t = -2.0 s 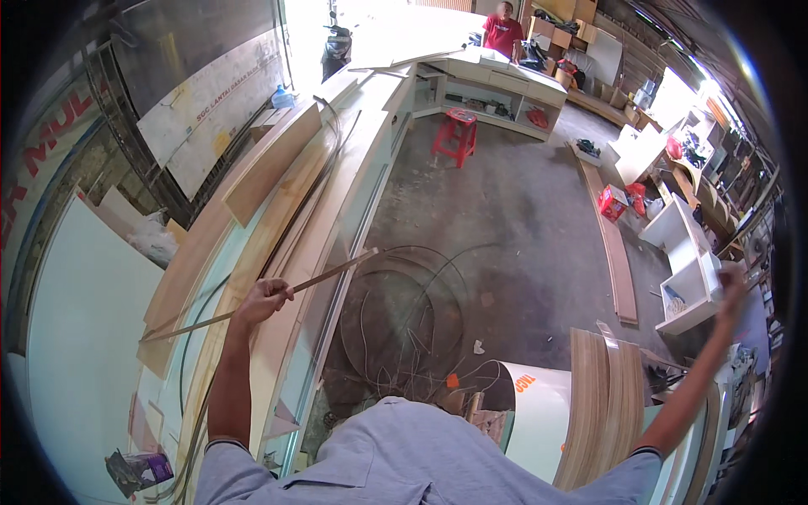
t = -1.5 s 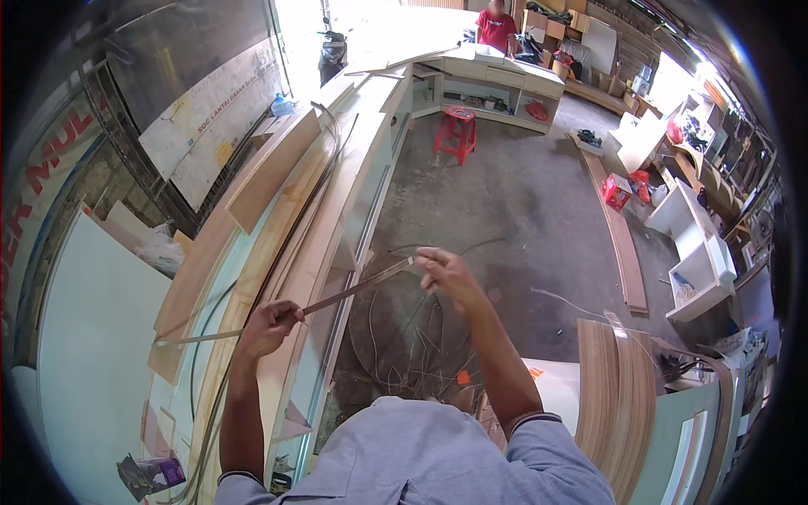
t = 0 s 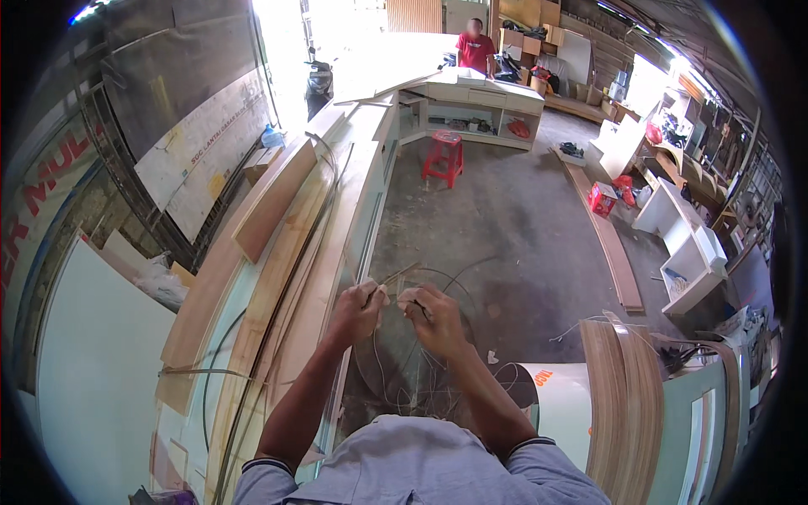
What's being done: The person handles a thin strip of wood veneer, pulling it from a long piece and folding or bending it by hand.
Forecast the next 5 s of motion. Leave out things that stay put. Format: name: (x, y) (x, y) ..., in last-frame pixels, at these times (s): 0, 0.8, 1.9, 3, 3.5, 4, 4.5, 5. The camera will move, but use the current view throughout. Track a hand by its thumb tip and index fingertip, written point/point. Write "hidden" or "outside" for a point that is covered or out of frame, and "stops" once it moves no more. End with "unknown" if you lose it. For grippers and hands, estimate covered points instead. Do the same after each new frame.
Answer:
short thin wood veneer strip: (271, 381) (325, 367) (433, 336) (322, 366) (391, 385) hidden hidden hidden
long thin wood veneer strip: hidden (267, 393) (267, 393) (203, 408) (191, 394) (122, 328) (272, 309) (188, 311)
left hand: (381, 290)/(379, 301) (488, 272)/(471, 274) (307, 390)/(295, 391) (255, 464)/(254, 468) (260, 456)/(254, 458) (257, 368)/(257, 372) (286, 411)/(285, 418) (244, 302)/(255, 306)
right hand: (410, 301)/(406, 296) (374, 356)/(357, 334) (534, 286)/(533, 289) (417, 319)/(413, 314) (405, 348)/(407, 347) (265, 348)/(258, 363) (373, 217)/(360, 234) (300, 361)/(297, 358)

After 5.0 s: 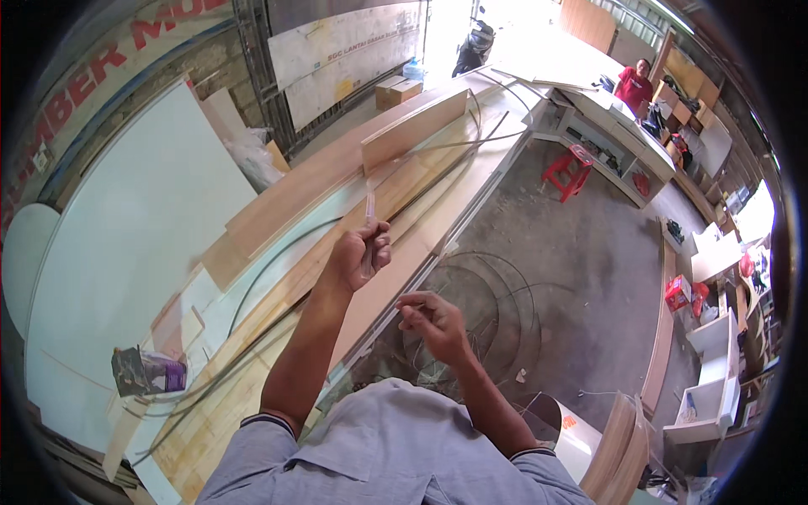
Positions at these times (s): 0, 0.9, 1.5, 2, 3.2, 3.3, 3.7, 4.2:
long thin wood veneer strip: (371, 202) (400, 233) (404, 238) (362, 251) (359, 256) (349, 251) (299, 254) (265, 268)
long clear protective film strip: hidden hidden hidden hidden (398, 209) (385, 196) (340, 159) (334, 142)
left hand: (375, 214)/(386, 224) (412, 246)/(420, 256) (410, 272)/(420, 278) (374, 277)/(392, 290) (335, 300)/(340, 315) (323, 303)/(329, 317) (276, 329)/(281, 341) (237, 366)/(241, 374)
right hand: (411, 303)/(407, 297) (414, 298)/(415, 290) (420, 293)/(418, 293) (405, 298)/(407, 295) (406, 180)/(406, 184) (393, 159)/(394, 163) (353, 105)/(352, 105) (364, 63)/(362, 60)

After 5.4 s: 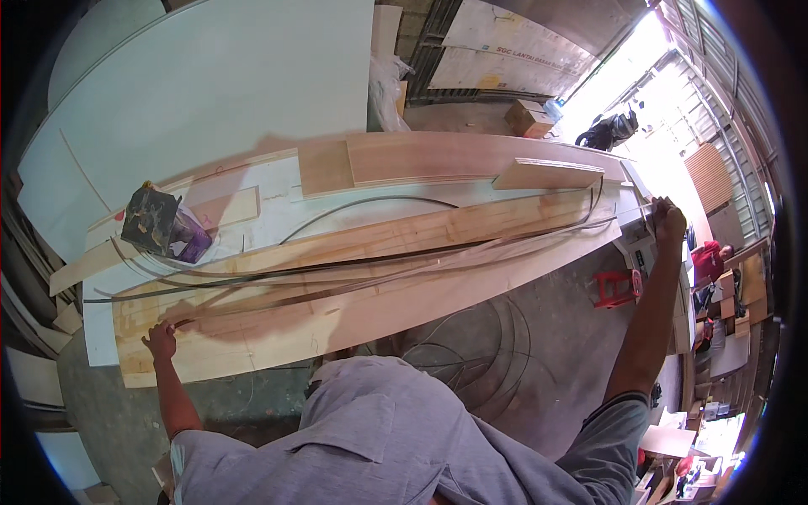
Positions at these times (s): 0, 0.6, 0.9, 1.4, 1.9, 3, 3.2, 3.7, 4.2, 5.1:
long thin wood veneer strip: (391, 276) (406, 318) (397, 316) (428, 286) (448, 300) (439, 284) (441, 282) (413, 287) (350, 294) (371, 350)
long clear protective film strip: (606, 227) (574, 265) (543, 309) (425, 355) (469, 378) (580, 349) (601, 340) (625, 351) (570, 338) (528, 343)
left hand: (171, 326)/(170, 324) (358, 340)/(346, 316) (348, 340)/(340, 331) (385, 311)/(382, 315) (408, 310)/(405, 314) (328, 293)/(326, 297) (293, 287)/(290, 291) (230, 285)/(231, 288) (173, 310)/(172, 311) (371, 331)/(365, 313)
right hand: (666, 195)/(662, 190) (640, 227)/(635, 223) (662, 276)/(659, 271) (550, 352)/(552, 346) (455, 314)/(446, 323) (636, 290)/(630, 289) (655, 290)/(651, 287) (678, 308)/(675, 307) (598, 339)/(594, 346) (553, 355)/(545, 358)

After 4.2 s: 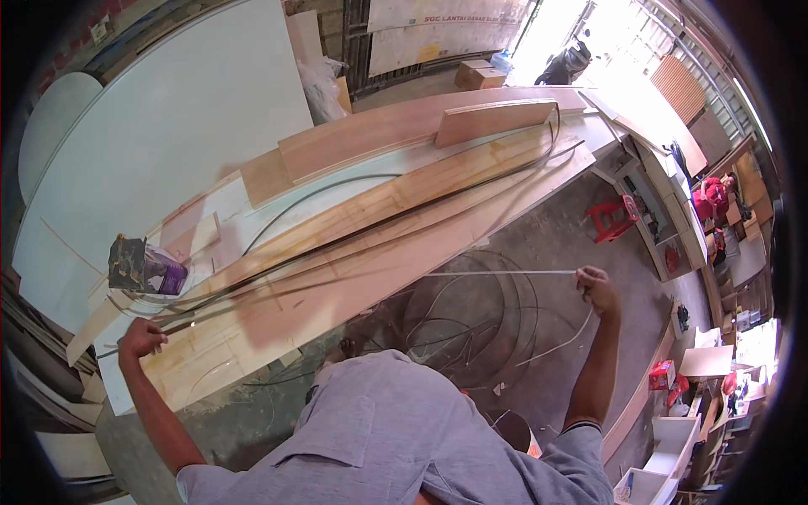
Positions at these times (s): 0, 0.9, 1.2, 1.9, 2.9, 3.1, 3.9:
long thin wood veneer strip: (316, 285) (347, 333) (362, 322) (377, 267) (358, 259) (347, 254) (330, 260)
long clear protective film strip: (549, 273) (489, 286) (516, 272) (400, 335) (503, 257) (527, 238) (617, 232)
left hand: (163, 337)/(163, 338) (343, 315)/(333, 299) (362, 331)/(354, 326) (364, 282)/(365, 282) (309, 289)/(309, 294) (286, 287)/(286, 291) (216, 301)/(217, 303)
right hand: (580, 266)/(578, 276) (520, 292)/(513, 299) (552, 278)/(542, 282) (415, 286)/(405, 288) (549, 158)/(541, 165) (578, 141)/(570, 147) (677, 155)/(667, 156)

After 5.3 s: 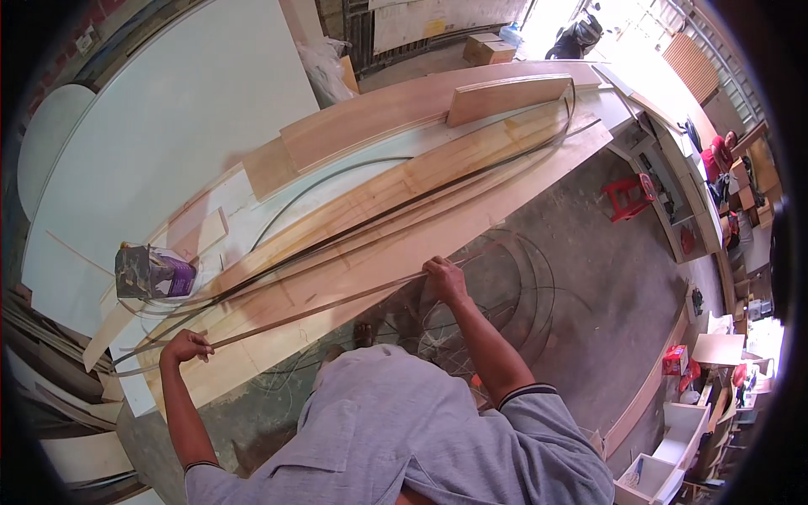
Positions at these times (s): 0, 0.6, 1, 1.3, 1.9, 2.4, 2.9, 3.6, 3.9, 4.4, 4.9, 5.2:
long thin wood veneer strip: (335, 306) (348, 313) (410, 282) (423, 297) (429, 316) (461, 305) (444, 285) (405, 271) (399, 273) (409, 292) (542, 304) (532, 260)
long clear protective film strip: hidden hidden hidden hidden hidden hidden (580, 223) (638, 203) (651, 217) (660, 239) (715, 269) (667, 311)
left hand: (210, 346)/(212, 346) (235, 328)/(232, 304) (397, 297)/(393, 302) (403, 319)/(401, 322) (417, 336)/(415, 340) (445, 306)/(439, 324) (403, 311)/(396, 327) (290, 308)/(287, 319) (262, 308)/(261, 318) (263, 357)/(263, 363) (496, 324)/(505, 311) (530, 299)/(527, 309)
right hand: (431, 269)/(427, 262) (398, 303)/(393, 296) (462, 273)/(467, 251) (475, 267)/(468, 276) (459, 302)/(457, 294) (506, 275)/(501, 275) (631, 205)/(628, 207) (722, 191)/(720, 187) (743, 201)/(741, 199) (772, 239)/(770, 234) unknown

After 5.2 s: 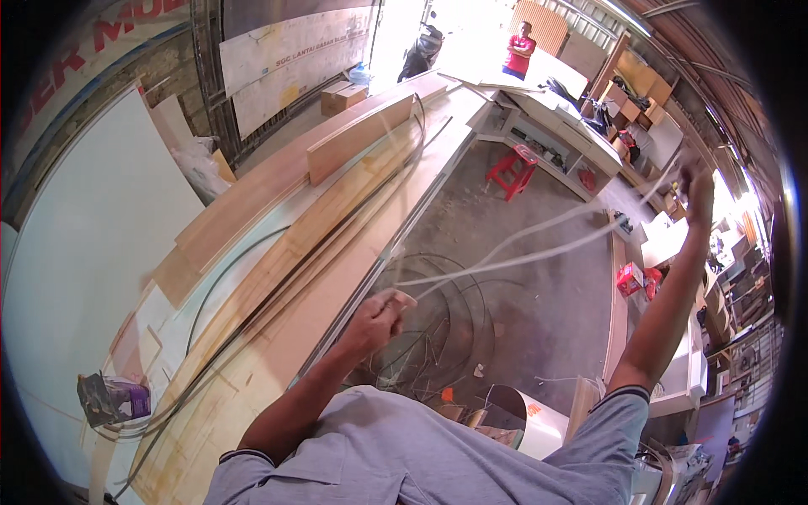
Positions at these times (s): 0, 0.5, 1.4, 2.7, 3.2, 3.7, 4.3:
long thin wood veneer strip: (398, 265) (382, 240) (372, 292) (355, 331) (421, 308) hidden hidden
long thin wood veneer strip: (297, 290) (297, 290) (297, 290) (297, 290) (297, 290) (262, 313) (278, 302)
long clear protective film strip: (568, 242) (391, 285) (489, 223) (570, 307) (532, 335) hidden hidden
left hand: (409, 297)/(416, 306) (372, 286)/(375, 295) (332, 348)/(337, 369) (276, 408)/(281, 419) (403, 332)/(388, 334) (234, 361)/(228, 362) (267, 341)/(262, 339)
right hand: (686, 160)/(681, 167) (389, 281)/(388, 264) (542, 102)/(527, 110) (729, 173)/(729, 165) (576, 257)/(577, 260) (521, 356)/(523, 358) (331, 339)/(326, 343)

